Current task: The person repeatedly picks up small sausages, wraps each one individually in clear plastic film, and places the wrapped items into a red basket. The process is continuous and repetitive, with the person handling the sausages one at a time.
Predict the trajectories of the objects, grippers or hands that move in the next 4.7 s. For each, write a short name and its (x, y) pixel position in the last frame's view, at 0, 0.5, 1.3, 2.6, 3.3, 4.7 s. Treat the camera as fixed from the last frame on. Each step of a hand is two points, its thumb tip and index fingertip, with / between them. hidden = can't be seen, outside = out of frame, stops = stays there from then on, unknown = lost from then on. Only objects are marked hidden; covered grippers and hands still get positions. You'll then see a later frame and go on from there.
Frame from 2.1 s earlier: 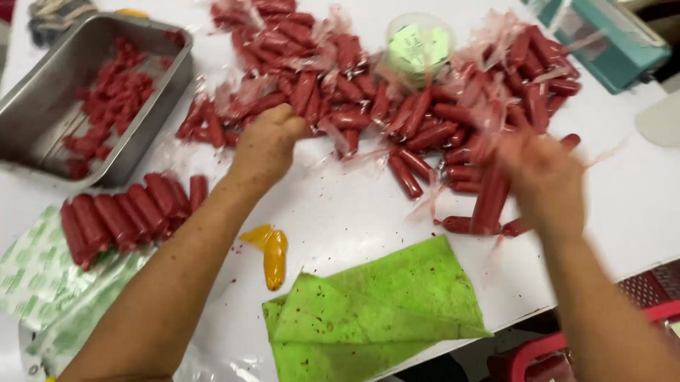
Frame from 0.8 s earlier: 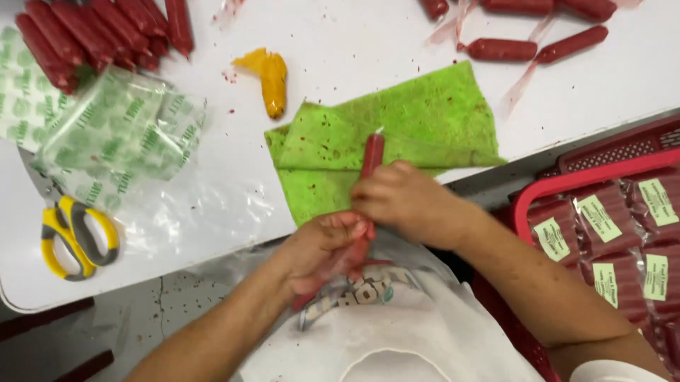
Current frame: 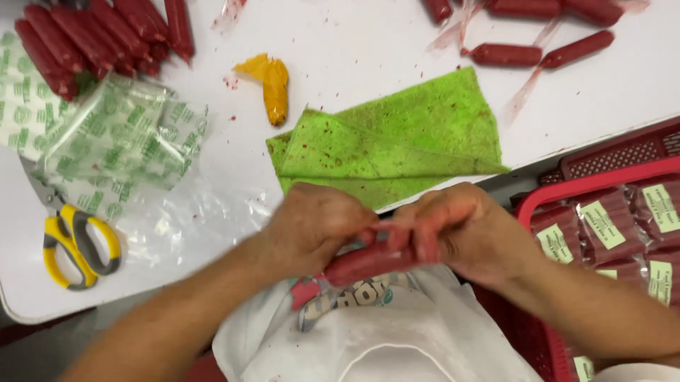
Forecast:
red sausage in clear film: (369, 262) (356, 147) (383, 131) hidden hidden hidden
red sausage in clear film: hidden hidden hidden (393, 71) (395, 125) (340, 133)
left hand: (362, 219)/(373, 226) (344, 155)/(347, 160) (375, 126)/(388, 126) (378, 91)/(373, 58) (387, 60)/(404, 90) (344, 146)/(343, 145)
right hand: (415, 251)/(415, 252) (378, 151)/(374, 152) (371, 137)/(385, 114) (438, 3)/outside (406, 123)/(405, 143) (366, 138)/(363, 146)

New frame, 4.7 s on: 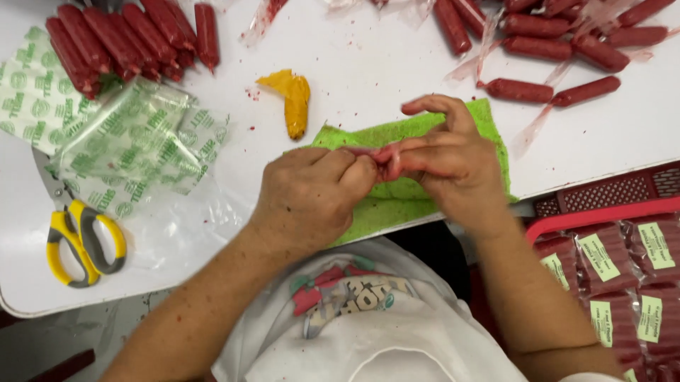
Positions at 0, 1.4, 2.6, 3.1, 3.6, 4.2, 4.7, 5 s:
red sausage in clear film: (363, 157) (494, 25) hidden hidden hidden hidden hidden hidden
red sausage in clear film: hidden hidden (406, 141) (368, 197) (242, 160) outside (273, 139) (374, 164)
left hand: (366, 170)/(365, 168) outside (412, 152)/(403, 138) (393, 213)/(371, 191) (280, 197)/(294, 111) (105, 94)/(103, 85) (291, 143)/(309, 152) (352, 219)/(371, 233)
right hand: (390, 164)/(385, 171) outside (475, 89)/(500, 35) (404, 165)/(402, 180) (300, 120)/(318, 128) outside (355, 129)/(354, 149) (361, 212)/(354, 203)

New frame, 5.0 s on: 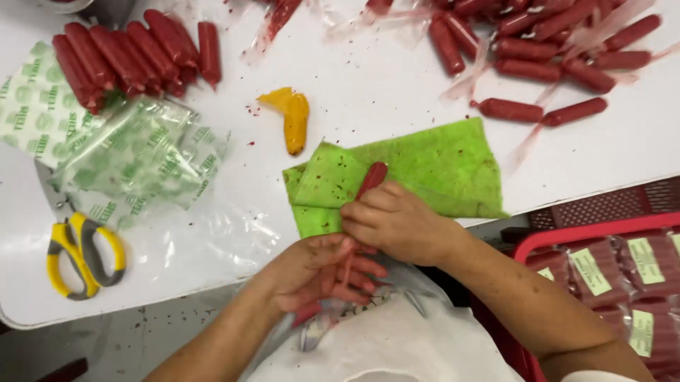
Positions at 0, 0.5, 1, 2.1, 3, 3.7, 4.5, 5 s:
red sausage in clear film: (369, 187) (360, 220) (383, 190) hidden (539, 94) stops
red sausage in clear film: (378, 5) (378, 5) hidden outside (373, 219) (390, 219) (348, 303) (355, 143)
left hand: (347, 237)/(366, 251) (387, 209)/(395, 219) (390, 200)/(383, 176) outside (366, 196)/(368, 154) (388, 225)/(388, 249) (351, 266)/(355, 269) (374, 178)/(380, 176)
right hand: (356, 230)/(349, 221) (408, 205)/(414, 212) (399, 191)/(387, 200) outside (452, 122)/(419, 146) (387, 227)/(377, 225) (380, 275)/(387, 285) (380, 157)/(378, 161)

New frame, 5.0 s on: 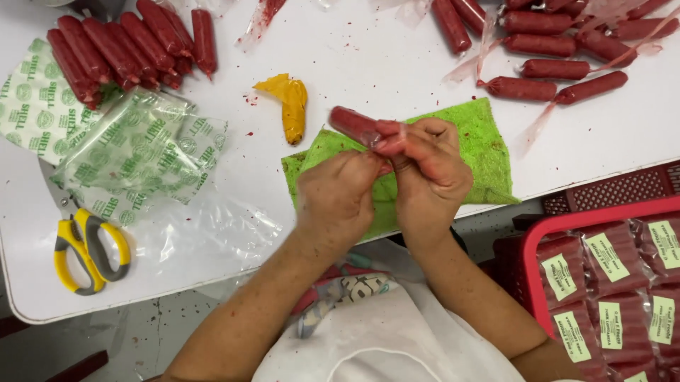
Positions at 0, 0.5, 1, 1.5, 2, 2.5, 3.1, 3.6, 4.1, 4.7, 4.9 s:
red sausage in clear film: (356, 126) (389, 155) (419, 138) (416, 128) hidden hidden hidden hidden hidden hidden hidden
red sausage in clear film: outside outside outside outside outside (355, 198) (378, 204) (441, 184) (361, 229) (352, 111) (377, 157)
left hand: (377, 163)/(383, 161) (389, 188)/(383, 152) (401, 138)/(402, 116) (376, 51)/(381, 55) outside (305, 140)/(324, 99) (409, 164)/(428, 142) (289, 220)/(293, 230) (347, 281)/(348, 298) (381, 157)/(384, 168) (369, 158)/(357, 152)
right hand: (382, 140)/(379, 144) (396, 167)/(380, 172) (390, 139)/(423, 120) (400, 99)/(395, 102) (395, 144)/(379, 114) (400, 108)/(381, 134) (385, 162)/(369, 180) (410, 198)/(407, 201) (368, 271)/(358, 273) (383, 141)/(382, 143) (387, 160)/(385, 168)

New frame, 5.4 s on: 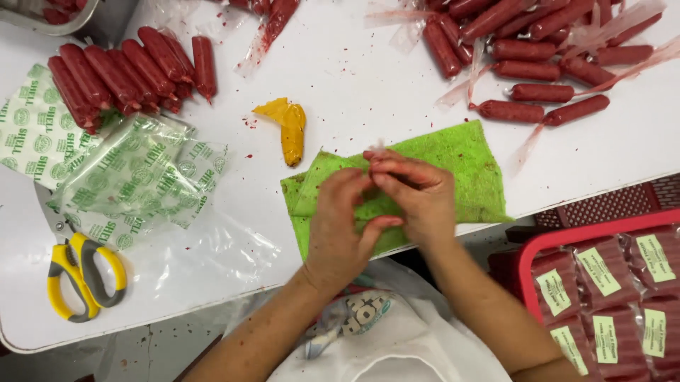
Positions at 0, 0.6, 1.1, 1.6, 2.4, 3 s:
red sausage in clear film: (380, 183) (430, 118) hidden hidden hidden hidden
red sausage in clear film: hidden (379, 27) (369, 65) (365, 145) (260, 237) (84, 201)
left hand: (391, 207)/(358, 175) (364, 26)/(366, 34) (373, 74)/(368, 63) (386, 164)/(374, 128) (292, 244)/(262, 250) (80, 205)/(119, 184)
right hand: (369, 186)/(374, 173) (419, 86)/(416, 89) (436, 51)/(401, 44) (422, 112)/(442, 67) (253, 197)/(281, 191) outside

